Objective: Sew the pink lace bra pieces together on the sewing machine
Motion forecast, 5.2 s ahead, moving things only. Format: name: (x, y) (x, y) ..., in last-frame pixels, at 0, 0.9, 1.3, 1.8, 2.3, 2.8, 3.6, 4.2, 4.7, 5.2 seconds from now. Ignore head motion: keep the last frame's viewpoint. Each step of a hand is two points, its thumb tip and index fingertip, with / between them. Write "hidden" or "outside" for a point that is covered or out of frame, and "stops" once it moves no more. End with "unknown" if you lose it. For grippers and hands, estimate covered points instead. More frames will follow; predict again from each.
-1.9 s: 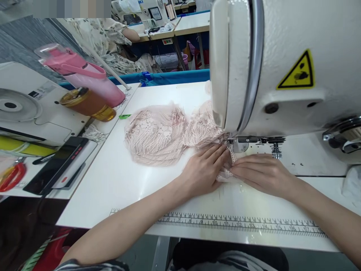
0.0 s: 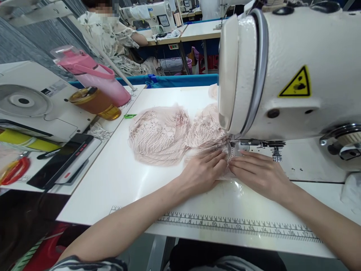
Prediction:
left hand: (224, 171)/(225, 165) (227, 171)/(230, 154) (226, 170)/(233, 154) (227, 168)/(234, 158) (221, 163)/(228, 155) (224, 165)/(233, 150) (221, 167)/(229, 154) (229, 168)/(231, 152) (231, 167)/(234, 153) (227, 167)/(230, 163)
right hand: (240, 169)/(232, 171) (245, 161)/(233, 159) (244, 159)/(234, 157) (248, 158)/(235, 155) (236, 160)/(228, 157) (233, 165)/(229, 166) (235, 165)/(230, 167) (241, 160)/(233, 161) (244, 158)/(239, 155) unknown

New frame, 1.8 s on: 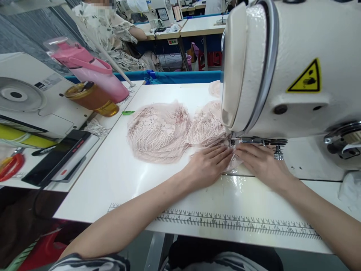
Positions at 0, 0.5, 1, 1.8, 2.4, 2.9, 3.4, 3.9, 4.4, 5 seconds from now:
small pink lace piece: (231, 157) (226, 152) (227, 153) (228, 149) (228, 148) (230, 149) (229, 148) (226, 145) (225, 142) (225, 142)
left hand: (227, 166)/(234, 156) (221, 161)/(228, 153) (225, 163)/(233, 148) (222, 165)/(229, 152) (230, 166)/(231, 150) (231, 165)/(234, 151) (227, 165)/(230, 161) (221, 161)/(228, 154) (225, 164)/(233, 152) (225, 165)/(232, 153)
right hand: (248, 156)/(235, 153) (236, 158)/(228, 155) (233, 163)/(229, 164) (235, 162)/(230, 165) (242, 158)/(233, 159) (244, 156)/(239, 153) unknown

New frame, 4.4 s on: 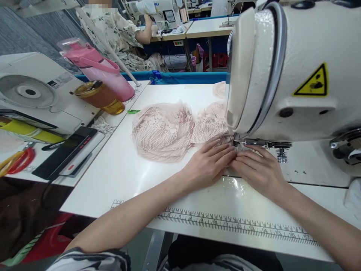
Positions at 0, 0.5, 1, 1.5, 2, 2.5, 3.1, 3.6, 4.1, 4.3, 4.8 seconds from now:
small pink lace piece: (228, 143) (228, 143) (227, 142) (227, 142) (227, 141) (227, 141) (224, 143) (222, 141) (210, 156) (210, 158) (210, 163)
left hand: (227, 165)/(236, 153) (227, 166)/(235, 154) (229, 164)/(235, 152) (231, 165)/(236, 152) (231, 163)/(236, 151) (230, 164)/(237, 154) (228, 156)/(222, 156) (212, 143)/(217, 144) (219, 135)/(217, 139) (222, 141)/(229, 139) (207, 144)/(215, 139)
right hand: (239, 163)/(232, 167) (239, 163)/(232, 167) (242, 160)/(235, 163) (246, 158)/(238, 158) (244, 158)/(240, 157) (245, 161)/(241, 158) (244, 158)/(240, 157) (246, 156)/(243, 154) (248, 156)/(245, 155) (247, 156)/(244, 154) (249, 161)/(246, 158)

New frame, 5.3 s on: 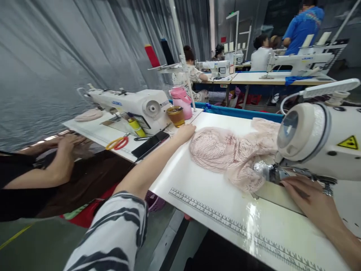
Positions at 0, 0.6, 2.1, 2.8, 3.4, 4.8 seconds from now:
small pink lace piece: (246, 175) (246, 175) (257, 174) (241, 196) (222, 250) outside
chain of pink lace pieces: (259, 142) (259, 142) (259, 142) (266, 161) (253, 182) (246, 168)
green thread snips: (208, 147) (256, 213) (268, 179) (293, 204) (257, 232) outside
left hand: (199, 132)/(196, 128) (263, 215)/(254, 204) (259, 180)/(259, 179) (259, 231)/(257, 229) outside outside

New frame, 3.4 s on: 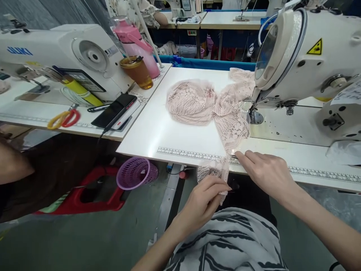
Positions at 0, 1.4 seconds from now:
small pink lace piece: (212, 173) (214, 187)
chain of pink lace pieces: (232, 113) (225, 110)
green thread snips: (237, 157) (263, 167)
left hand: (220, 194)/(233, 192) (215, 194)/(226, 193)
right hand: (254, 158)/(241, 156) (250, 169)/(248, 162)

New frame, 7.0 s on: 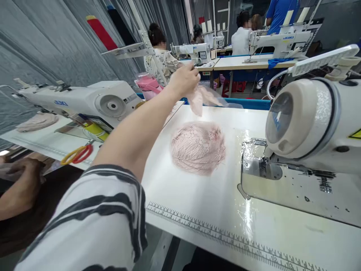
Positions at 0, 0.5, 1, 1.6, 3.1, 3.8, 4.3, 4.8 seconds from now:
chain of pink lace pieces: (197, 96) (187, 110) (173, 127) stops

